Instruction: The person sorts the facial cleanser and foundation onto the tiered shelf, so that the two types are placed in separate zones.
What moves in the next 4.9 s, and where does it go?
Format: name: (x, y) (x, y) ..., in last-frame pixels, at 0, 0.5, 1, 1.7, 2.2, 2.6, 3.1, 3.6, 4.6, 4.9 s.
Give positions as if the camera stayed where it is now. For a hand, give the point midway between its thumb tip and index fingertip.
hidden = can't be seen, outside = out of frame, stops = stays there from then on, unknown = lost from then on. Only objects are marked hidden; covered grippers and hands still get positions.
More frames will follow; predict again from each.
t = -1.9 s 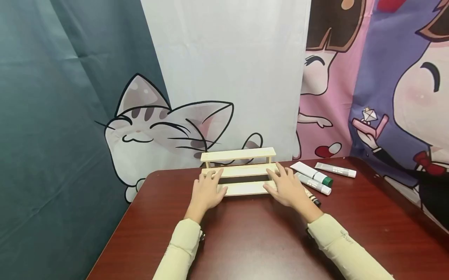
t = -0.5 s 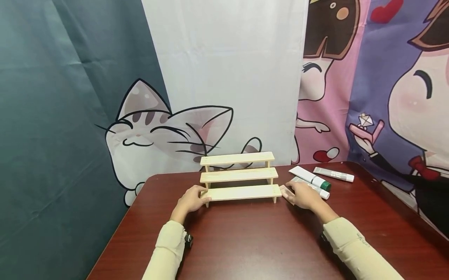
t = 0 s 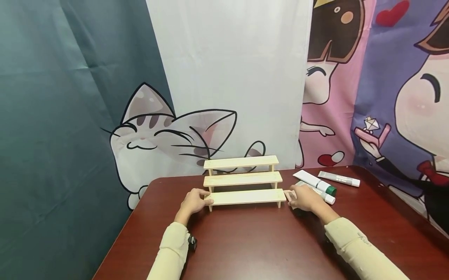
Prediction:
right hand: (289, 199) (288, 201) (288, 196) (291, 186) (292, 191) (293, 196) (294, 196) (301, 189) (315, 190) (315, 191)

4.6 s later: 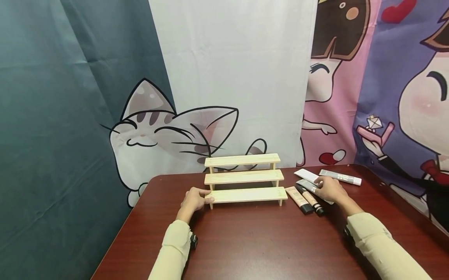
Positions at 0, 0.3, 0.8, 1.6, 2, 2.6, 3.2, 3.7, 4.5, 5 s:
silver facial cleanser tube: (312, 189) (312, 189) (315, 192) (311, 192) (311, 192) (308, 182) (295, 177) (284, 174) (268, 167) (258, 163)
right hand: (317, 188) (317, 190) (314, 191) (311, 190) (311, 189) (304, 179) (292, 172) (281, 169) (265, 163) (253, 159)

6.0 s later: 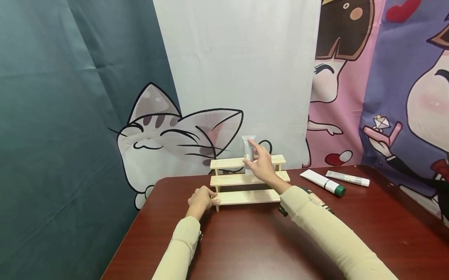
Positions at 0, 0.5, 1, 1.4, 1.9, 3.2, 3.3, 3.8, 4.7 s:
silver facial cleanser tube: (248, 155) (240, 151) (235, 147) (230, 144) (227, 144) (224, 146) stops
right hand: (245, 150) (237, 147) (232, 142) (227, 140) (226, 140) (226, 149) (227, 150) (231, 153) (249, 158)

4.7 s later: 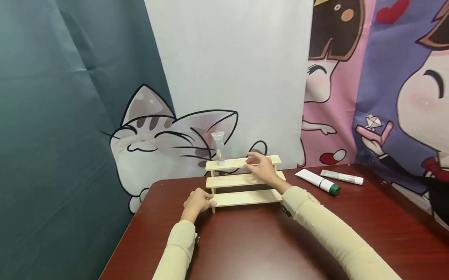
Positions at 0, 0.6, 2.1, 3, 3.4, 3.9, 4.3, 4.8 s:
right hand: (244, 159) (265, 161) (326, 169) (342, 171) (344, 173) (342, 177) (339, 179) (333, 179)

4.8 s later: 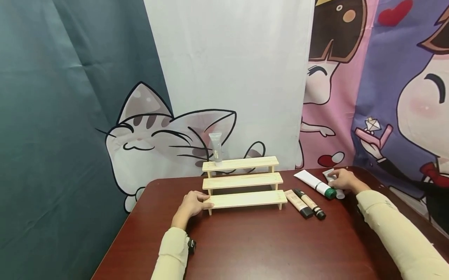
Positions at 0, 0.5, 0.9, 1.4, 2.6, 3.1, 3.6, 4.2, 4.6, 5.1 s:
silver facial cleanser tube: (334, 184) (331, 174) (317, 168) (300, 164) (271, 158) (257, 157) (248, 154) (241, 151) (238, 148) (236, 147)
right hand: (330, 182) (327, 172) (313, 166) (297, 162) (268, 157) (255, 155) (247, 153) (240, 148) (237, 146) (235, 146)

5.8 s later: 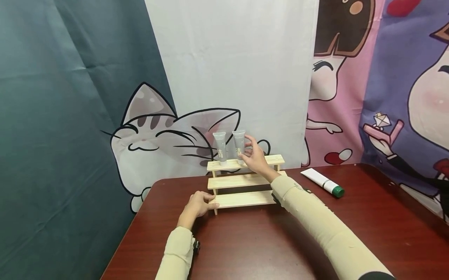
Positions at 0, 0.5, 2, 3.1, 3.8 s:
right hand: (241, 146) (241, 146) (273, 150) (306, 164) (325, 175)

